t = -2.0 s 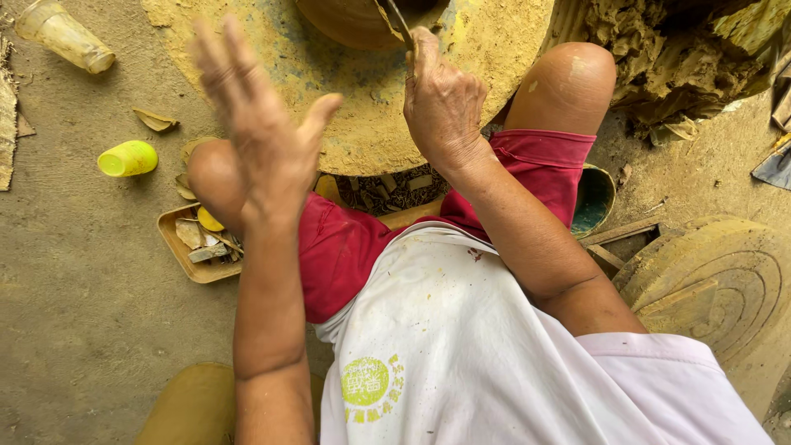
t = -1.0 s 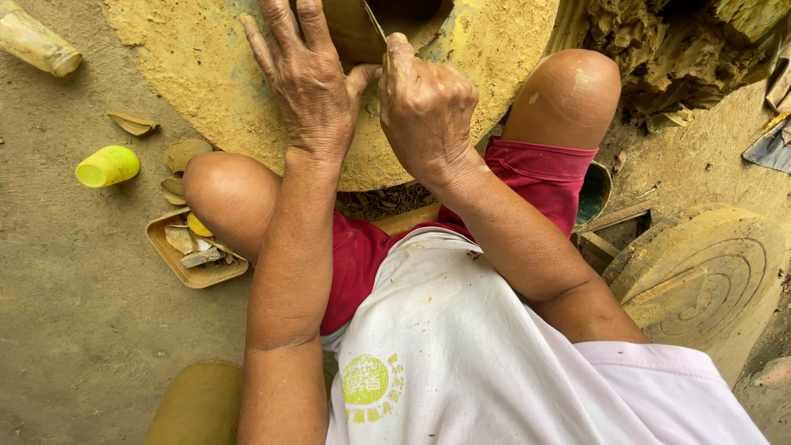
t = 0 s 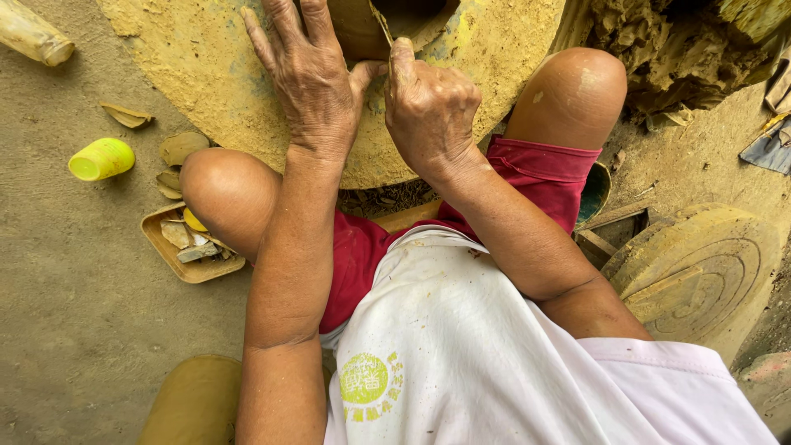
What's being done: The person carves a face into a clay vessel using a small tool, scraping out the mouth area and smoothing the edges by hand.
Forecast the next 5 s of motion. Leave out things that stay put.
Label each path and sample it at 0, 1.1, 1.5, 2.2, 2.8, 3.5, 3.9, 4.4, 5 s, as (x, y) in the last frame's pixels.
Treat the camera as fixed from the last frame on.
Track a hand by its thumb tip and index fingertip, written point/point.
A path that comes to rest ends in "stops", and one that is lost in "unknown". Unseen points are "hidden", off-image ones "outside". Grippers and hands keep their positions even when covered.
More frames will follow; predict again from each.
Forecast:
small carving knife: (384, 30) (433, 125) (483, 97) (487, 122) (476, 127) (476, 124) (492, 133) (498, 132) (501, 126)
clay vessel with carved face: (378, 25) (368, 40) (368, 40) (368, 40) (376, 40) (370, 34) stops
left hand: (376, 66)/outside (415, 140)/(407, 98) (351, 97)/(330, 96) (407, 81)/(379, 16) (378, 64)/outside (380, 82)/(364, 47) (381, 89)/(352, 42) (378, 58)/(372, 15) (381, 69)/(381, 41)
right hand: (402, 66)/(405, 33) (434, 126)/(441, 123) (491, 109)/(497, 112) (496, 133)/(502, 132) (485, 137)/(490, 130) (488, 134)/(490, 130) (503, 143)/(506, 136) (510, 140)/(511, 134) (516, 136)/(513, 133)

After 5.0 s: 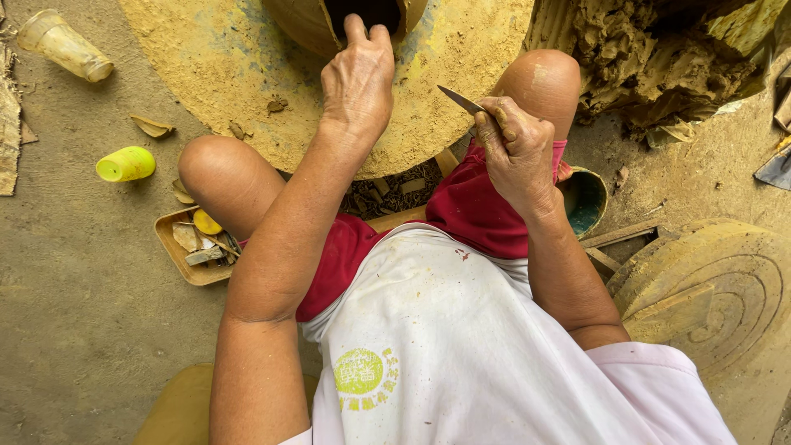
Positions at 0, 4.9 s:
clay vessel with carved face: (344, 21) (357, 31)
left hand: (367, 69)/(366, 43) (410, 82)/(314, 47)

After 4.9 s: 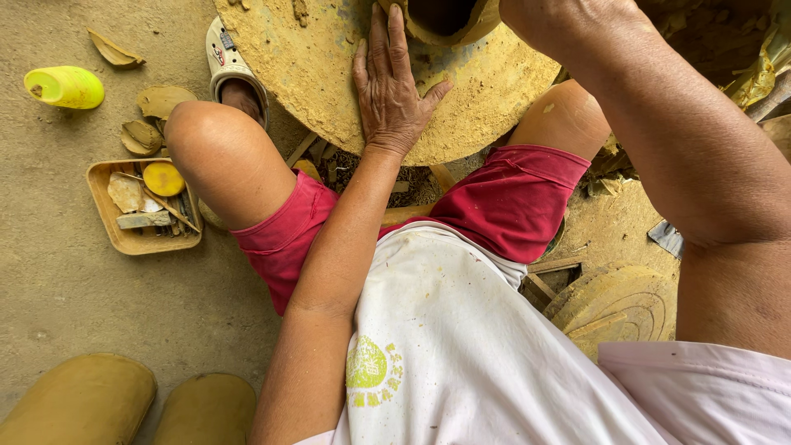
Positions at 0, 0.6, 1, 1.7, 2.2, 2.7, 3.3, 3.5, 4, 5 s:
small carving knife: hidden (466, 20) (497, 146) (532, 87) (538, 15) (532, 3) outside outside outside outside
clay vessel with carved face: (439, 19) (436, 13) outside outside outside outside outside outside outside outside
round clay-covered pottery wheel: (389, 68) (389, 68) (389, 68) (402, 46) (393, 45) (387, 27) stops
left hand: (453, 84)/(393, 18) (466, 94)/(399, 29) (479, 133)/(475, 129) (456, 156)/(445, 126) (407, 19)/outside (411, 21)/outside (411, 31)/outside (413, 30)/outside (427, 38)/outside (445, 53)/outside

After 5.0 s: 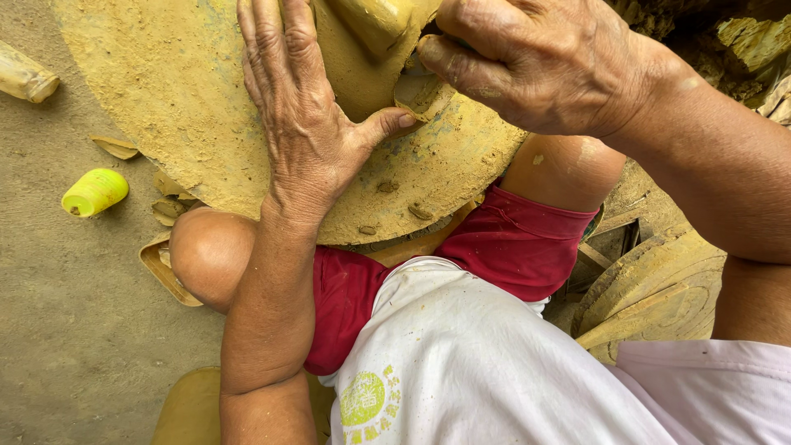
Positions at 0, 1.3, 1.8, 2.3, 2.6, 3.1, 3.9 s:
small carving knife: (414, 59) (437, 34) (443, 22) (447, 29) hidden hidden (483, 87)
clay vessel with carved face: (358, 59) (370, 62) (374, 64) (374, 68) stops
left hand: (397, 134)/(288, 2) (398, 136)/(290, 6) (399, 134)/(291, 6) (401, 135)/(293, 8) (435, 178)/(372, 115) (443, 202)/(446, 215) (268, 76)/(269, 57)
right hand: (457, 66)/(436, 51) (489, 23)/(459, 18) (495, 16)/outside (489, 29)/(462, 1) (482, 121)/(485, 97) (497, 257)/(491, 227) (512, 103)/(491, 75)

